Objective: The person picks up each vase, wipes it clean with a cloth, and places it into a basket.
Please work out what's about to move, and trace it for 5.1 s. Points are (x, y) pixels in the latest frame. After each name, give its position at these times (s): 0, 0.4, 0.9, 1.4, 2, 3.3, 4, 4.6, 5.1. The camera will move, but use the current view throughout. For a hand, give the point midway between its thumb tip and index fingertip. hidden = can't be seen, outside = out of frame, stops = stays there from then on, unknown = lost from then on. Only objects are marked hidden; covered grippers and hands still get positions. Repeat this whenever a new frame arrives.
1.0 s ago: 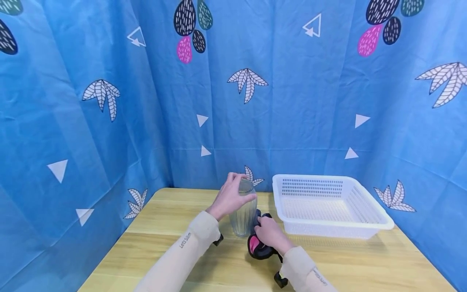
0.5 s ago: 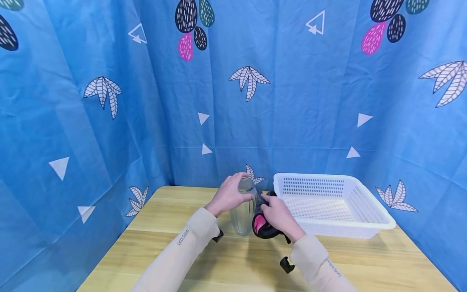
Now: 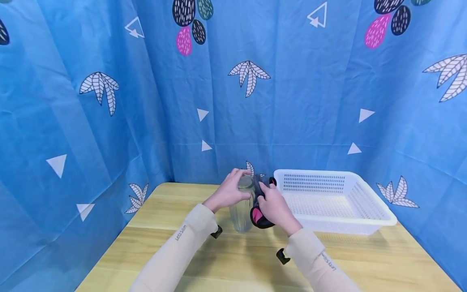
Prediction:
black, gray and pink cloth: (261, 207) (258, 226) (260, 228) (263, 207) (259, 233) (262, 210) (260, 229) (262, 203) (260, 223)
right hand: (256, 188) (254, 209) (254, 210) (256, 188) (253, 217) (256, 192) (253, 211) (256, 184) (254, 207)

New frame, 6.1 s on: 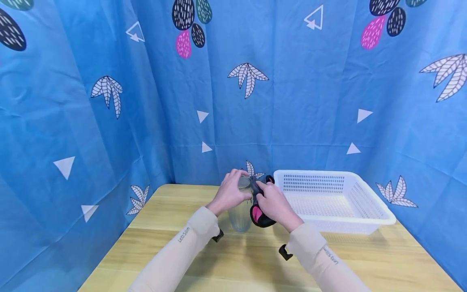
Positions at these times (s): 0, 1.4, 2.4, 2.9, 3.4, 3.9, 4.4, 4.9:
black, gray and pink cloth: (261, 206) (262, 215) (260, 233) (263, 218) (262, 207) (259, 228) (260, 231) (262, 205)
right hand: (255, 187) (255, 197) (252, 218) (256, 200) (256, 188) (253, 213) (254, 214) (257, 187)

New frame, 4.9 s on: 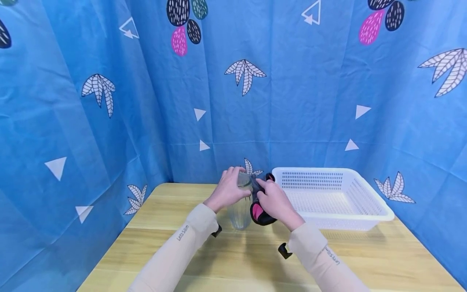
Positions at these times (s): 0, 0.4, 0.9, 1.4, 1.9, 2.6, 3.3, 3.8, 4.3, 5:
black, gray and pink cloth: (260, 204) (260, 216) (258, 231) (262, 208) (262, 205) (259, 227) (260, 203) (259, 220) (258, 225) (258, 205)
right hand: (255, 186) (253, 200) (251, 216) (255, 189) (256, 188) (254, 213) (255, 184) (253, 204) (252, 208) (253, 189)

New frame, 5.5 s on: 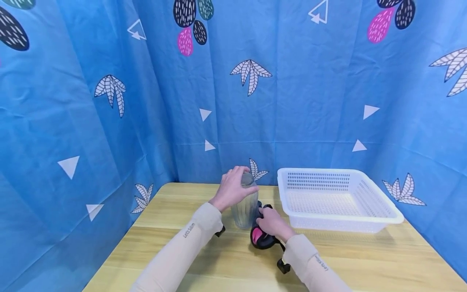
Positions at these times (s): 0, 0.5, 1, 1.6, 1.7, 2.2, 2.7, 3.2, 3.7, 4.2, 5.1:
black, gray and pink cloth: (261, 230) (264, 207) (263, 207) (260, 230) (261, 230) (263, 209) (263, 221) (261, 231) (265, 197) (262, 221) (265, 208)
right hand: (255, 214) (258, 188) (257, 189) (254, 215) (255, 213) (257, 190) (256, 203) (255, 214) (258, 180) (256, 207) (258, 190)

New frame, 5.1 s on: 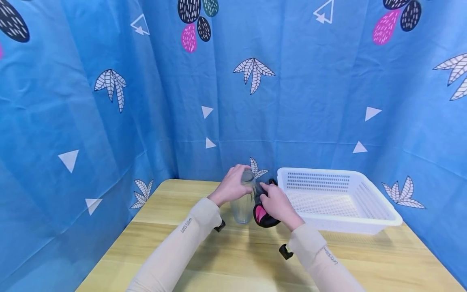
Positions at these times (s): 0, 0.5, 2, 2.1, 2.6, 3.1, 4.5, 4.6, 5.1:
black, gray and pink cloth: (264, 207) (263, 212) (262, 211) (262, 220) (261, 226) (264, 201) (265, 206) (266, 200) (262, 213)
right hand: (257, 188) (257, 195) (258, 194) (256, 204) (255, 208) (258, 183) (258, 188) (258, 182) (256, 197)

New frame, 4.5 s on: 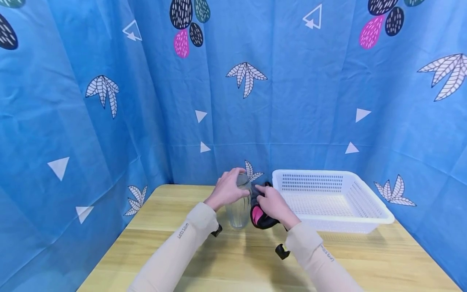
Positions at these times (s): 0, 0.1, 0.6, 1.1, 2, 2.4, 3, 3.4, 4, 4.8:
black, gray and pink cloth: (260, 208) (261, 202) (258, 216) (258, 228) (260, 219) (258, 231) (259, 202) (257, 210) (257, 225) (258, 206)
right hand: (253, 191) (253, 185) (252, 200) (251, 213) (253, 202) (251, 216) (252, 184) (251, 193) (250, 209) (252, 188)

